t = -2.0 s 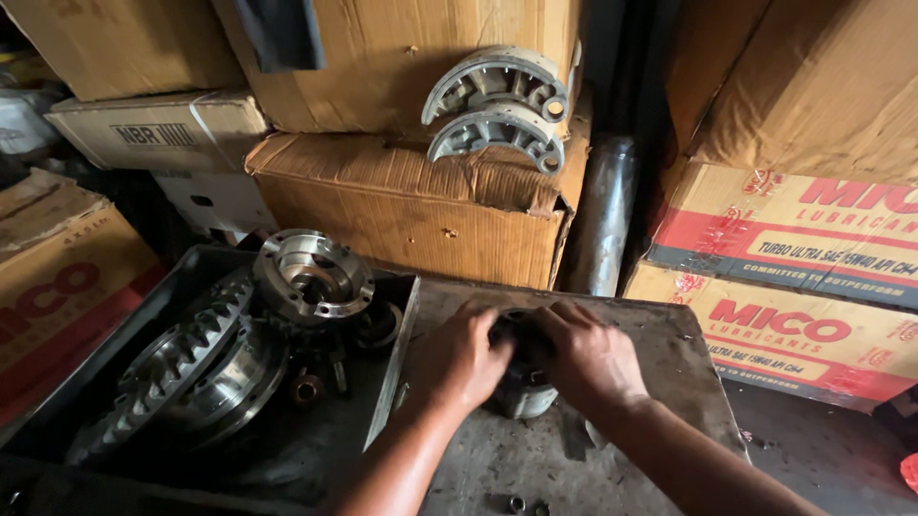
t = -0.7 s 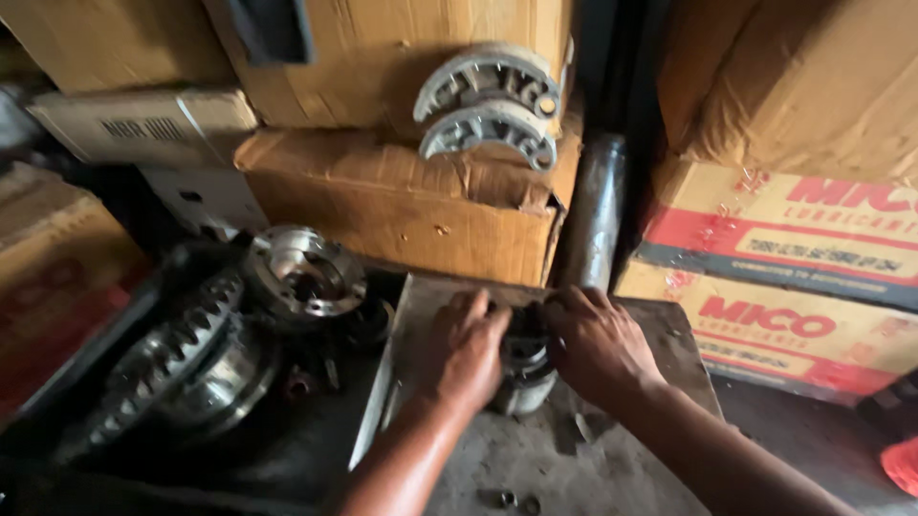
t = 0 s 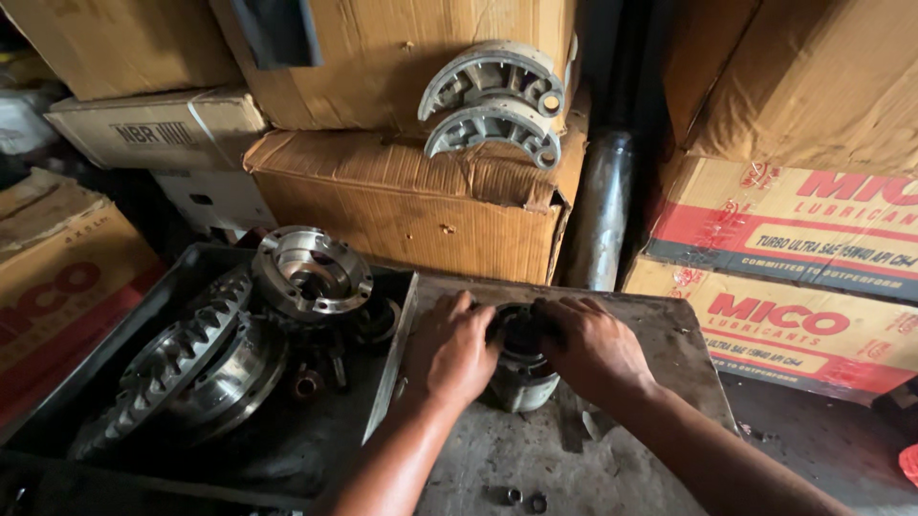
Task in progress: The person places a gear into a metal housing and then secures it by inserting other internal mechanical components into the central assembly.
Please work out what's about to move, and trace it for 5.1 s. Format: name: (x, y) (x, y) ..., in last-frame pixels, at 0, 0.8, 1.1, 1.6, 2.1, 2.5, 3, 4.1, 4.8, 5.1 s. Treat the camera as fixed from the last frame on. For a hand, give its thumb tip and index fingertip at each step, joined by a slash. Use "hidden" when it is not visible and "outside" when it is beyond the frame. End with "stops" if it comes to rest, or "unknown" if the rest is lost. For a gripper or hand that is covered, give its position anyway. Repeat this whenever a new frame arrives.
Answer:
cylindrical metal housing: (524, 367) (524, 367) (524, 367) (524, 367) (525, 365) (524, 360) (533, 363) (526, 349) (528, 357) (534, 355)
dark greasy rag: (522, 327) (523, 328) (527, 327) (539, 323) (536, 321) (529, 337) (558, 323) hidden (569, 341) (554, 307)
left hand: (486, 338)/(487, 308) (503, 334)/(488, 306) (493, 322)/(477, 301) (500, 329)/(490, 298) (524, 359)/(491, 289) (544, 391)/(494, 290) (540, 391)/(501, 290) (523, 394)/(493, 285) (536, 389)/(501, 284) (535, 385)/(511, 297)
right hand: (544, 338)/(539, 305) (540, 331)/(541, 316) (539, 338)/(552, 328) (551, 323)/(560, 321) (540, 336)/(537, 323) (547, 352)/(548, 341) (563, 325)/(573, 322) (549, 388)/(548, 380) (573, 341)/(567, 330) (553, 304)/(551, 294)

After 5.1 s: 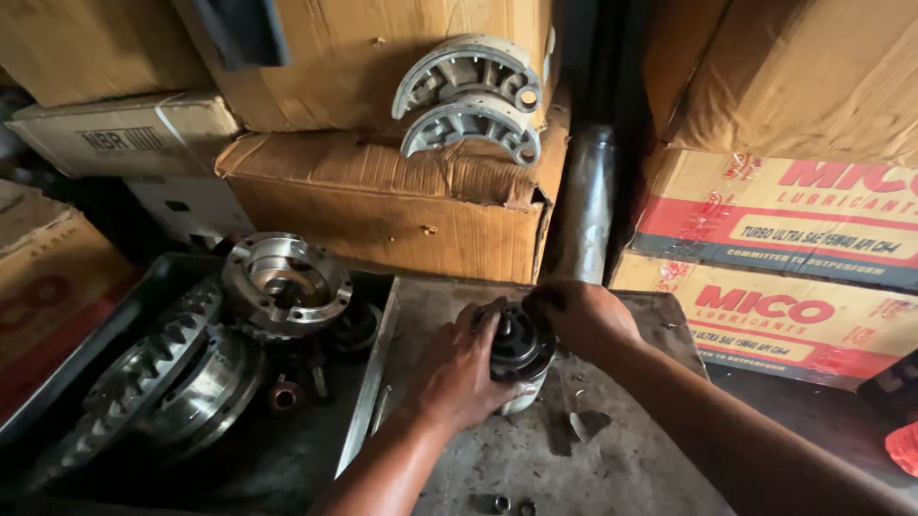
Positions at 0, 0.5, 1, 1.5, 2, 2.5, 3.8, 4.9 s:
cylindrical metal housing: (518, 358) (511, 357) (512, 351) (491, 339) (495, 339) (497, 345) stops
dark greasy rag: (535, 310) (559, 411) (550, 464) stops
small sandpaper piece: (588, 424) (588, 424) (588, 424) (587, 425) (546, 352) (545, 336) (527, 353) (527, 355)
left hand: (520, 388)/(494, 300) (531, 391)/(480, 295) (515, 389)/(483, 287) (512, 357)/(461, 276) (512, 373)/(468, 274) (511, 376)/(475, 304) (505, 387)/(477, 300) (496, 390)/(475, 301)
right hand: (536, 305)/(534, 295) (558, 378)/(546, 362) (549, 373)/(543, 373) (583, 415)/(572, 380) (556, 350)/(556, 352) (551, 323)/(549, 318) (527, 344)/(533, 361) (532, 345)/(535, 361)

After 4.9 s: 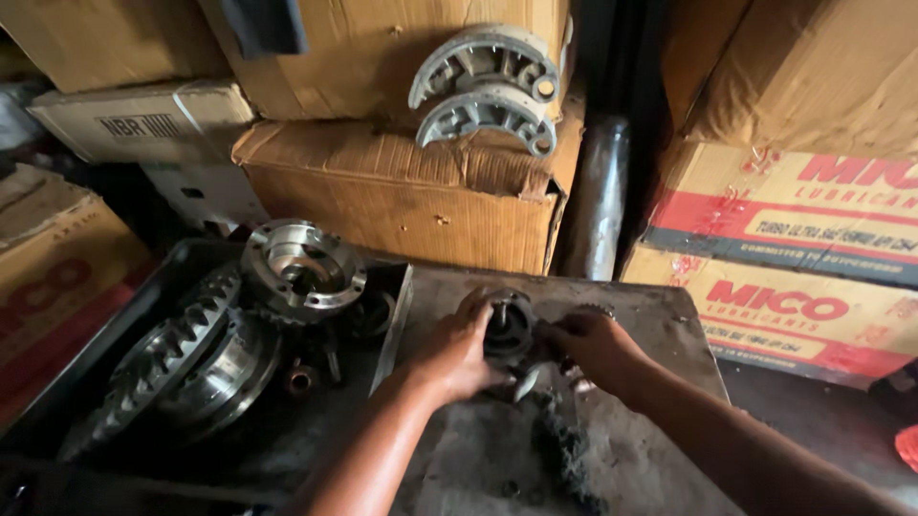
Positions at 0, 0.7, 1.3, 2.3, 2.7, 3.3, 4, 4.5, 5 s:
left hand: (507, 378)/(488, 289) (523, 382)/(494, 286) (522, 382)/(485, 285) (526, 380)/(486, 280) (527, 376)/(487, 283) (524, 379)/(480, 281) (522, 375)/(481, 284) (521, 368)/(482, 285) (518, 375)/(484, 289)

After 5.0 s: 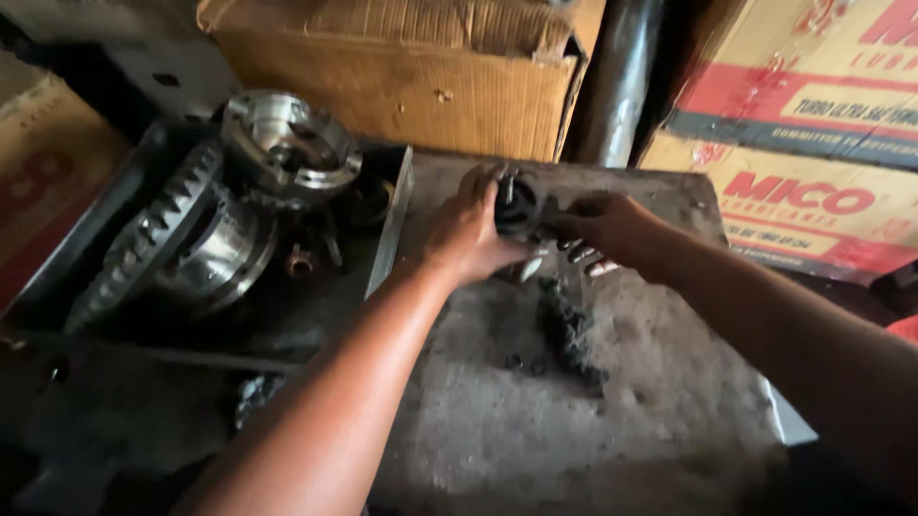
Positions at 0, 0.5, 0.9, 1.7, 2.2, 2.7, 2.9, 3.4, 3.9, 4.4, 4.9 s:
small sandpaper piece: (548, 224) (549, 218) (554, 207) (552, 218) (556, 207) (554, 215) (577, 204) (578, 195) (561, 213) (555, 230) (559, 213)
left hand: (531, 251)/(497, 160) (533, 250)/(497, 154) (538, 251)/(495, 156) (530, 255)/(500, 157) (534, 249)/(498, 154) (527, 257)/(497, 161) (527, 255)/(499, 159) (552, 246)/(493, 150) (539, 261)/(510, 152) (538, 257)/(504, 150) (534, 253)/(506, 153)
right hand: (557, 214)/(560, 231) (558, 211)/(563, 231) (555, 202)/(564, 223) (560, 209)/(565, 231) (559, 206)/(564, 229) (555, 212)/(561, 234) (578, 209)/(579, 220) (592, 187)/(585, 195) (567, 204)/(570, 216) (562, 210)/(573, 229) (560, 202)/(571, 221)

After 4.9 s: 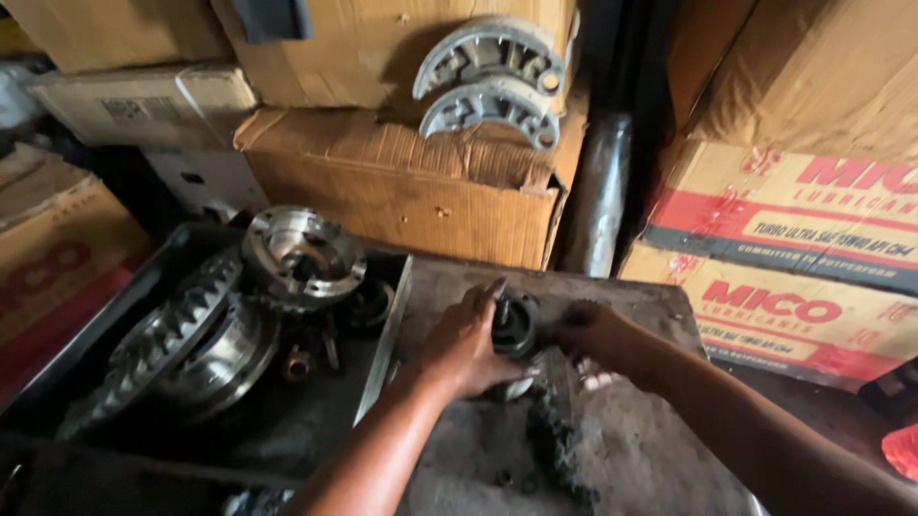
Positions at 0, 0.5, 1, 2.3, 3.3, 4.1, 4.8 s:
small sandpaper piece: (544, 337) (547, 341) (557, 321) (547, 334) (550, 350) (552, 331) (544, 350)
right hand: (544, 328)/(556, 344) (552, 332)/(549, 336) (559, 321)/(560, 324) (546, 326)/(551, 337) (557, 337)/(565, 352) (550, 331)/(561, 349) (546, 340)/(557, 355)

